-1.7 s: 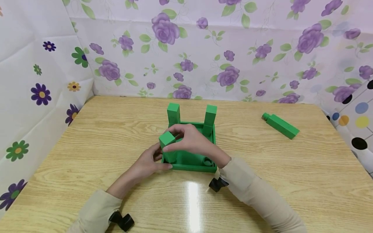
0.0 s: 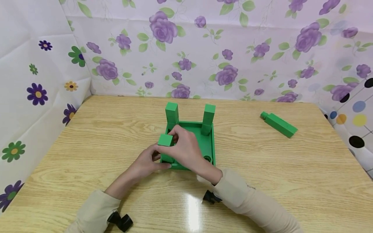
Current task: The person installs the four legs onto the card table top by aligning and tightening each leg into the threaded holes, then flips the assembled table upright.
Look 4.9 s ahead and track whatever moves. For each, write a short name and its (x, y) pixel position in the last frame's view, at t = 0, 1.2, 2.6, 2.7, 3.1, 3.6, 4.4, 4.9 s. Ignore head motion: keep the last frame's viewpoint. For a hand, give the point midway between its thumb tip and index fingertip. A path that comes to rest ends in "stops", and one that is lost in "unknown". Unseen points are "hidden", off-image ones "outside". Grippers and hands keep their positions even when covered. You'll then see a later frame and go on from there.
right hand: (161, 143) (163, 142) (207, 128) (218, 126) (255, 121) (278, 120) (281, 128) (280, 129)

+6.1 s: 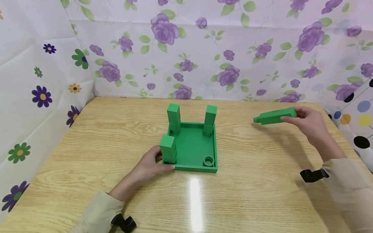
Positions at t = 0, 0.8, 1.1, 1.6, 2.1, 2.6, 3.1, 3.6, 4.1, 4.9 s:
green table leg: (276, 116) (255, 121) (242, 130) (219, 139) (209, 148) stops
right hand: (279, 114) (255, 110) (239, 117) (216, 129) (205, 139) (206, 141) (205, 145) (202, 141) (206, 142) (208, 143)

